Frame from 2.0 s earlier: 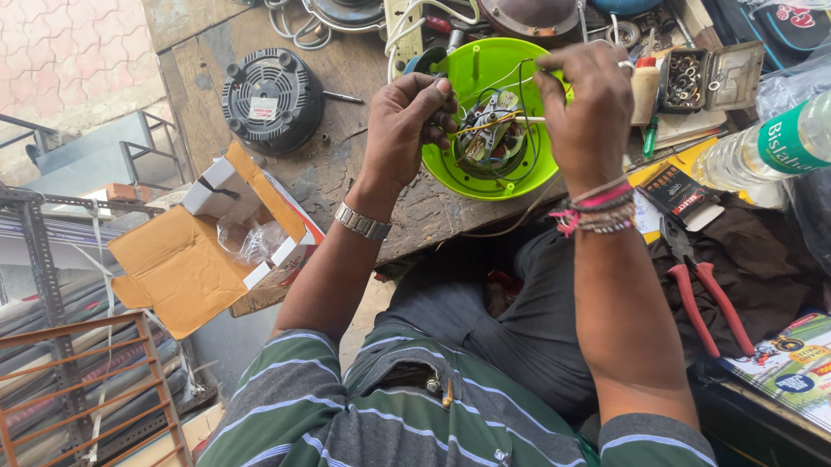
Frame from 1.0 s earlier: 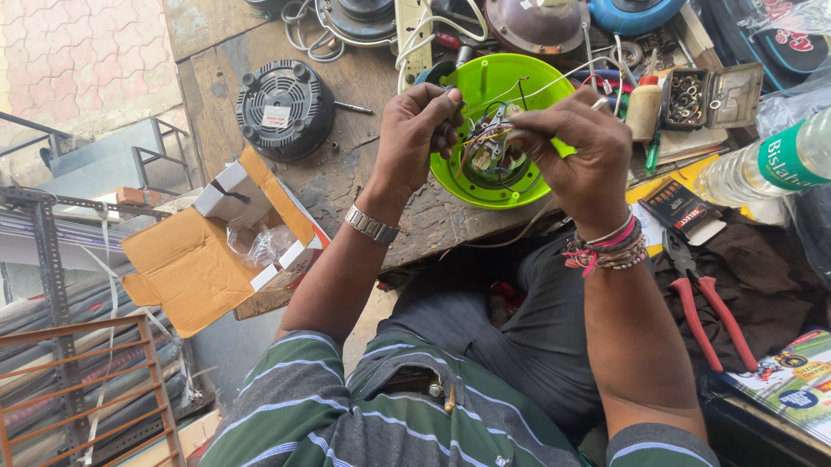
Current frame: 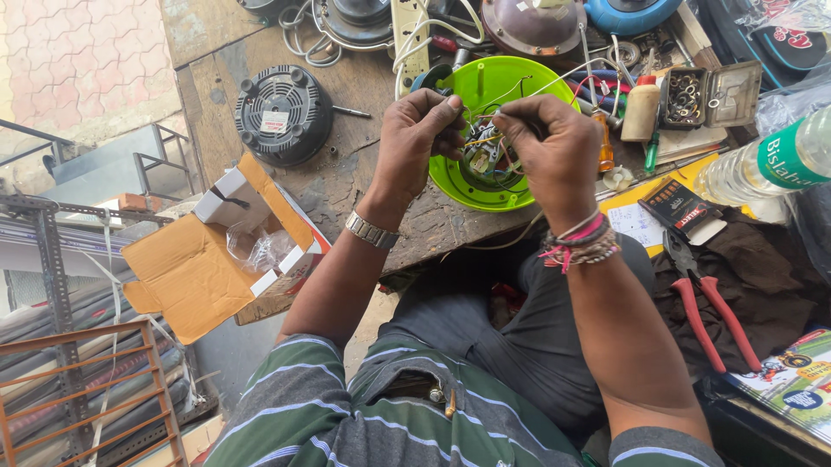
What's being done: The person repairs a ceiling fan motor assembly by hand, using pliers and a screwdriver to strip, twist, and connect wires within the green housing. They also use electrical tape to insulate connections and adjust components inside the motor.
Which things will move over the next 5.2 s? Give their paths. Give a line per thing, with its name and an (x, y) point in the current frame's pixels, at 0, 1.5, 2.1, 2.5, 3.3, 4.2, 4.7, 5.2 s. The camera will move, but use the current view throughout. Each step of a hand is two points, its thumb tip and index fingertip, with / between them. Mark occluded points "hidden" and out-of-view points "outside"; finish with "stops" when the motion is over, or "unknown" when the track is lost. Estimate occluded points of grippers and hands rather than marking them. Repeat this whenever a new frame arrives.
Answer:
small green screwdriver: (652, 153) (652, 153) (652, 153) (652, 153) hidden hidden (693, 94) (523, 123)
left hand: (452, 100)/(453, 114) (461, 108)/(465, 113) (466, 112)/(468, 116) (471, 121)/(474, 124) (464, 114)/(465, 116) (459, 107)/(463, 108) (452, 104)/(459, 105) (455, 112)/(460, 111)
right hand: (496, 113)/(504, 109) (485, 117)/(491, 108) (482, 124)/(483, 109) (483, 130)/(489, 117) (593, 77)/(607, 66) (634, 152)/(676, 127) (680, 124)/(719, 76) (508, 124)/(522, 103)

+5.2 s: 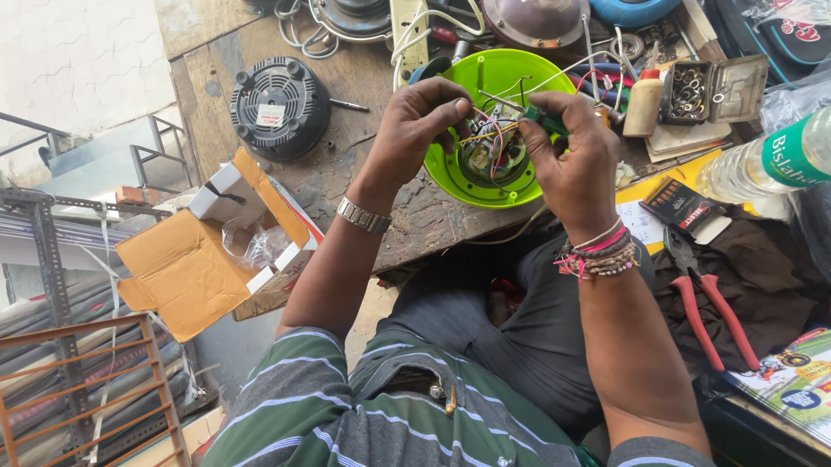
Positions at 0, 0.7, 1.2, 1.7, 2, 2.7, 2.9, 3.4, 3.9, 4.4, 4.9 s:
small green screwdriver: (536, 117) (532, 129) (533, 130) (534, 129) (528, 128) (529, 136) (534, 143) (701, 120) (647, 166) stops
left hand: (463, 106)/(469, 104) (467, 108)/(474, 106) (467, 109)/(474, 107) (476, 113)/(482, 114) (476, 115)/(484, 116) (470, 107)/(479, 110) (474, 110)/(482, 110) (460, 95)/(465, 99) (478, 107)/(477, 107) stops
right hand: (520, 119)/(535, 96) (514, 127)/(520, 110) (513, 131)/(517, 110) (519, 148)/(500, 114) (513, 150)/(496, 117) (511, 145)/(498, 108) (498, 133)/(496, 104) (693, 129)/(700, 111) (506, 118)/(519, 95) (473, 123)/(481, 114) (480, 124)/(483, 109)

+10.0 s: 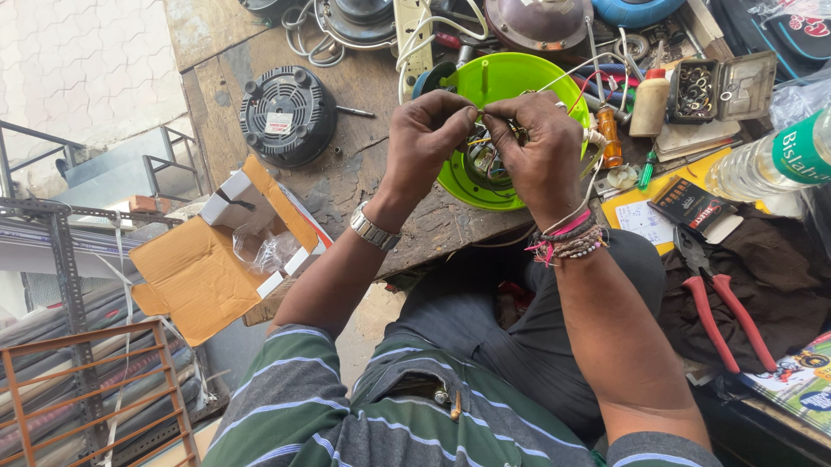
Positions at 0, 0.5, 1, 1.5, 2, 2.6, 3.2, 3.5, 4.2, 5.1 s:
red-handled pliers: (710, 287) (710, 287) (710, 287) (705, 279) (732, 258) (496, 219) (506, 215) (501, 213) stops
bunch of thin motor wires: (480, 121) (477, 122) (486, 126) (485, 129) (489, 133) stops
left hand: (472, 115)/(474, 115) (469, 113)/(472, 111) (459, 113)/(461, 109) (465, 122)/(469, 119) (471, 124)/(472, 117) (457, 131)/(459, 117) (470, 142)/(470, 129) (464, 134)/(462, 126) (463, 135)/(461, 140) (469, 135)/(468, 140)
right hand: (487, 118)/(491, 108) (485, 122)/(485, 110) (646, 157)/(653, 150) (695, 320)/(725, 313) (693, 320)/(682, 292) (504, 261)/(478, 238) (506, 255)/(487, 245) (500, 255)/(484, 233) (476, 254)/(480, 249) (477, 252)/(477, 247)

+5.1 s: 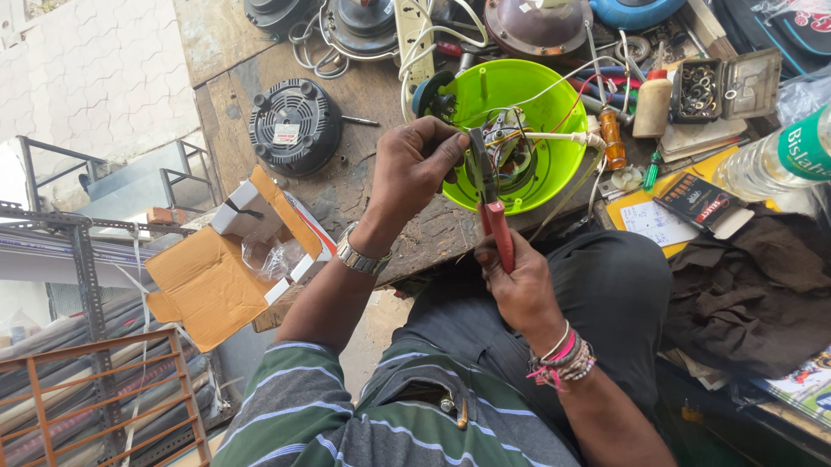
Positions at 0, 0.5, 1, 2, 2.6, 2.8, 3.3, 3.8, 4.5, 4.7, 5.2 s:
red-handled pliers: (493, 213) (574, 273) (720, 269) (729, 278) stops
bunch of thin motor wires: (488, 137) (471, 133) (487, 130) (471, 120) (473, 119) (473, 121) (474, 126) (470, 128) (471, 130) (473, 131) (484, 138)
left hand: (466, 138)/(465, 143) (445, 115)/(449, 112) (452, 98)/(463, 100) (456, 106)/(462, 108) (460, 107)/(467, 112) (465, 111)/(475, 106) (470, 120)/(470, 118) (462, 119)/(463, 119) (463, 120)/(466, 124) (467, 130)/(461, 127) (465, 130)/(458, 121)
right hand: (478, 255)/(478, 250) (577, 323)/(561, 281) (695, 287)/(732, 265) (477, 128)/(480, 120) (479, 125)/(485, 112) (480, 130)/(483, 116) (476, 129)/(481, 118) (474, 132)/(479, 122) (474, 130)/(481, 120) (475, 138)/(480, 124) (547, 99)/(542, 96)

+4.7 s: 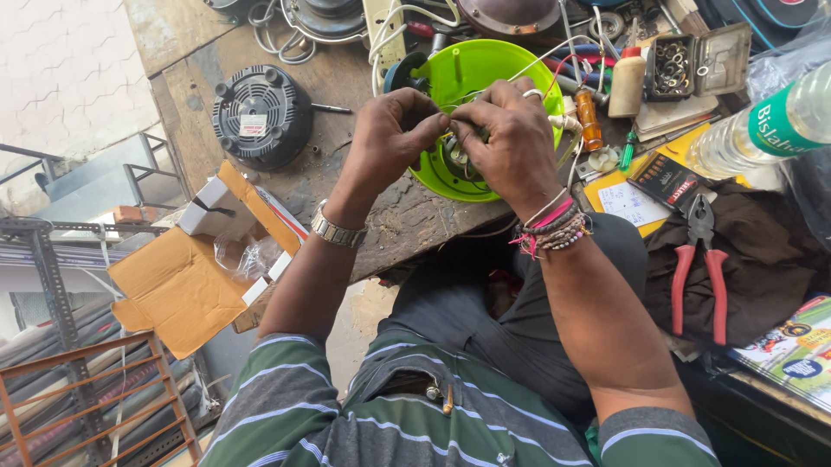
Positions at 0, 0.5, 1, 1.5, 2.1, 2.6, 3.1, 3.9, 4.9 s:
roll of black electrical tape: (608, 27) (608, 27) hidden hidden hidden hidden hidden (476, 83) (461, 84)
bunch of thin motor wires: (451, 121) (462, 127) (430, 132) (434, 128) (471, 106) (464, 105) (469, 116) (478, 134) (478, 134)
left hand: (445, 120)/(438, 117) (443, 120)/(435, 111) (379, 126)/(386, 112) (394, 136)/(390, 108) (449, 98)/(448, 70) (444, 95)/(444, 67) (453, 96)/(450, 66) (468, 114)/(462, 76) (476, 112)/(465, 91)
right hand: (453, 128)/(458, 114) (524, 86)/(519, 83) (591, 29)/(592, 31) (593, 9)/(602, 18) (579, 15)/outside (580, 12)/(606, 14) outside (482, 86)/(483, 56) (484, 96)/(492, 88)

